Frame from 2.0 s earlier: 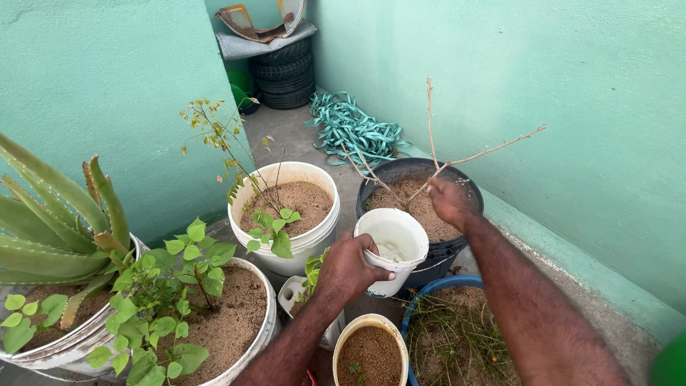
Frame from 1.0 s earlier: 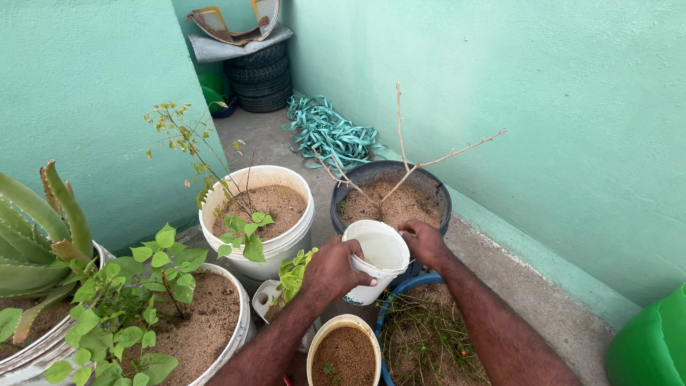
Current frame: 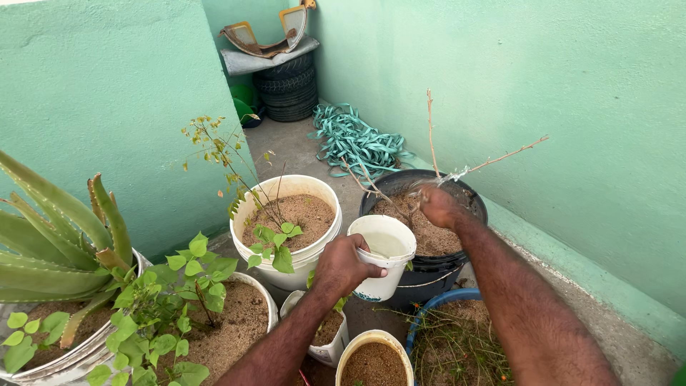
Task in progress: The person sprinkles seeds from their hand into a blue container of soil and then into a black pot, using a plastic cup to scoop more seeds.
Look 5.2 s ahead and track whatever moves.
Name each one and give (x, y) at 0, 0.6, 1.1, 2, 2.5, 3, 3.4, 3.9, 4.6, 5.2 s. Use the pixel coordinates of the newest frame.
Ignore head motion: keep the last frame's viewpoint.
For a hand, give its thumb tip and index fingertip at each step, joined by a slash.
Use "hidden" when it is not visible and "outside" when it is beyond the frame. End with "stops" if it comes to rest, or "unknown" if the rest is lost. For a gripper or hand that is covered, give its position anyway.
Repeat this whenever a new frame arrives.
small white plastic cup: (381, 253) (378, 269) (406, 316) outside (467, 381) (465, 361) (466, 362) (460, 354) (431, 350) (449, 361)
left hand: (385, 277)/(365, 259) (379, 300)/(359, 276) (409, 355)/(387, 327) outside outside/(453, 382) outside/(453, 367) outside/(454, 365) outside/(442, 370) outside/(412, 371) outside/(429, 379)
right hand: (427, 186)/(427, 169) (437, 191)/(420, 175) (446, 267)/(443, 258) (507, 338)/(498, 341) (503, 340)/(495, 342) (499, 331)/(491, 333) (495, 334)/(486, 335) (495, 305)/(486, 307) (529, 292)/(524, 292) (550, 331)/(542, 328)

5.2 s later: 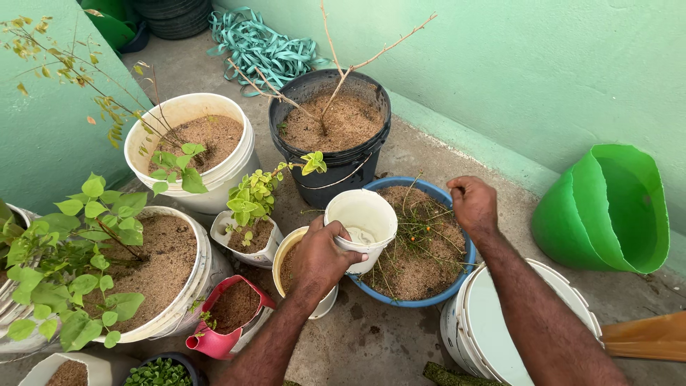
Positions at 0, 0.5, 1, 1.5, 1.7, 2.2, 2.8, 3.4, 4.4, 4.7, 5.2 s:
small white plastic cup: (360, 226) (377, 244) (378, 253) (378, 250) (371, 239) (320, 235) (310, 233) (329, 234) (351, 233) (358, 236) (385, 250)
left hand: (366, 262)/(345, 245) (376, 280)/(362, 253) (377, 289)/(369, 257) (378, 285)/(369, 251) (374, 271)/(356, 251) (329, 269)/(308, 255) (318, 268)/(297, 254) (336, 271)/(314, 253) (359, 269)/(336, 250) (364, 273)/(342, 251) (387, 286)/(373, 259)
right hand: (450, 190)/(445, 189) (419, 203)/(409, 207) (414, 217)/(406, 219) (414, 221)/(406, 221) (423, 200)/(417, 201) (396, 163)/(390, 175) (366, 142)/(367, 155) (457, 140)/(464, 160) (412, 225)/(412, 224) (437, 215)/(437, 212) (426, 205)/(414, 211)

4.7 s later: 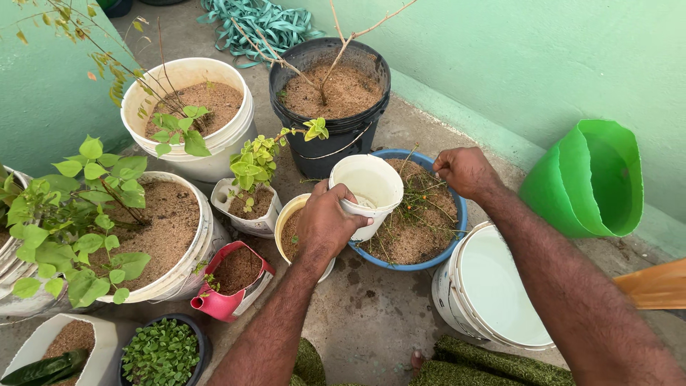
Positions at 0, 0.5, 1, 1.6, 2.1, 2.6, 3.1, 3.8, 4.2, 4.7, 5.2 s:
small white plastic cup: (366, 192) (390, 206) (395, 207) (366, 183) (342, 184) (330, 186) (340, 191) (344, 195) (365, 199) (386, 199) (387, 196)
left hand: (372, 226)/(351, 206) (391, 239)/(379, 215) (388, 236)/(384, 213) (372, 216)/(353, 199) (349, 217)/(331, 200) (339, 218)/(320, 200) (347, 223)/(328, 204) (350, 227)/(332, 206) (369, 232)/(355, 211) (382, 231)/(378, 207) (386, 226)/(379, 206)
right hand: (437, 178)/(436, 177) (426, 170)/(415, 175) (420, 187)/(415, 188) (474, 122)/(467, 124) (426, 74)/(418, 86) (407, 93)/(407, 93) (463, 152)/(465, 154) (407, 174)/(407, 173) (409, 161)/(398, 165) (420, 179)/(412, 181) (420, 183)/(412, 183)

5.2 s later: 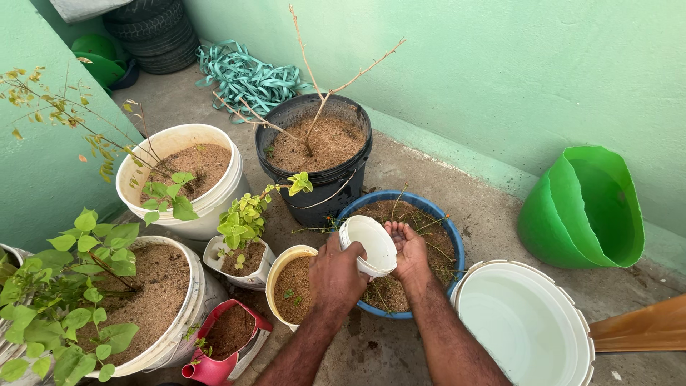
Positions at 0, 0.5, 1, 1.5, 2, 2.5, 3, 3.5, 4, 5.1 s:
small white plastic cup: (368, 247) (334, 232) (310, 232) (296, 232) (294, 237) (318, 245) (349, 254) (371, 259) (353, 245) (303, 237)
left hand: (369, 278)/(360, 258) (344, 264)/(325, 248) (320, 264)/(301, 249) (308, 264)/(287, 247) (305, 267)/(285, 252) (325, 276)/(308, 255) (356, 286)/(341, 263) (367, 289)/(364, 265) (361, 271)/(344, 254) (314, 265)/(295, 250)
right hand: (406, 224)/(398, 225) (406, 172)/(396, 180) (354, 187)/(349, 179) (363, 207)/(346, 197) (367, 191)/(354, 187) (409, 204)/(405, 201) (395, 203)/(387, 206) (409, 223)/(403, 227) (428, 178)/(420, 177) (355, 221)/(366, 236)

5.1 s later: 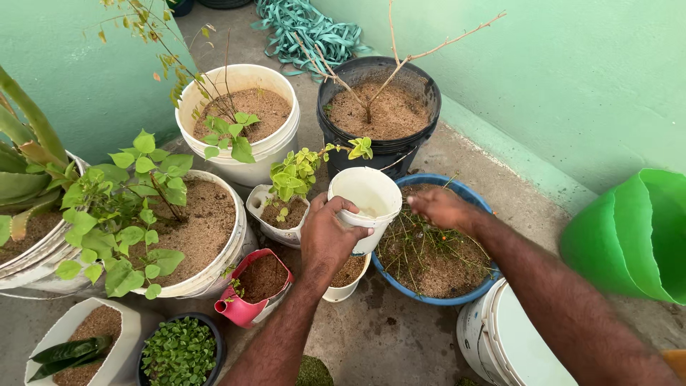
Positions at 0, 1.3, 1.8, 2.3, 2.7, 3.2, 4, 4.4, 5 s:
small white plastic cup: (364, 205) (376, 217) (387, 224) (408, 229) (416, 229) (417, 229) (377, 213) (371, 221) (369, 235)
left hand: (371, 235)/(353, 216) (382, 249)/(365, 224) (392, 255)/(378, 231) (407, 261)/(400, 233) (414, 261)/(410, 234) (413, 261)/(412, 234) (383, 245)/(368, 221) (375, 254)/(361, 230) (370, 269)/(358, 243)
right hand: (409, 199)/(416, 216) (512, 137)/(499, 125) (441, 181)/(427, 186) (438, 198)/(430, 200) (440, 204)/(433, 206) (437, 208)/(430, 207) (470, 126)/(460, 132) (455, 151)/(449, 155) (464, 176)/(454, 164)

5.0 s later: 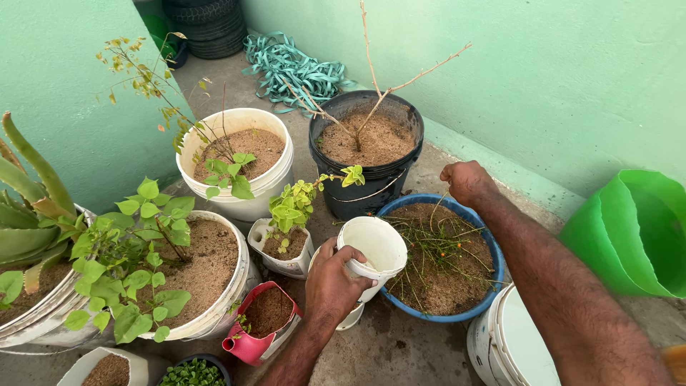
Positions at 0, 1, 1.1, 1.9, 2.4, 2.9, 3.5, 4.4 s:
small white plastic cup: (371, 253) (392, 252) (395, 252) (438, 254) (439, 263) (419, 231) (399, 229) (403, 233)
left hand: (376, 287)/(361, 262) (397, 285)/(382, 261) (401, 283)/(386, 259) (440, 284)/(426, 257) (441, 287)/(434, 255) (423, 263)/(405, 242) (403, 259)/(385, 239) (409, 262)/(390, 241)
right hand: (456, 191)/(445, 181) (451, 206)/(447, 197) (457, 209)/(451, 199) (456, 201)/(441, 207) (447, 224)/(438, 228) (491, 148)/(481, 159) (440, 173)/(443, 187) (495, 168)/(488, 165)

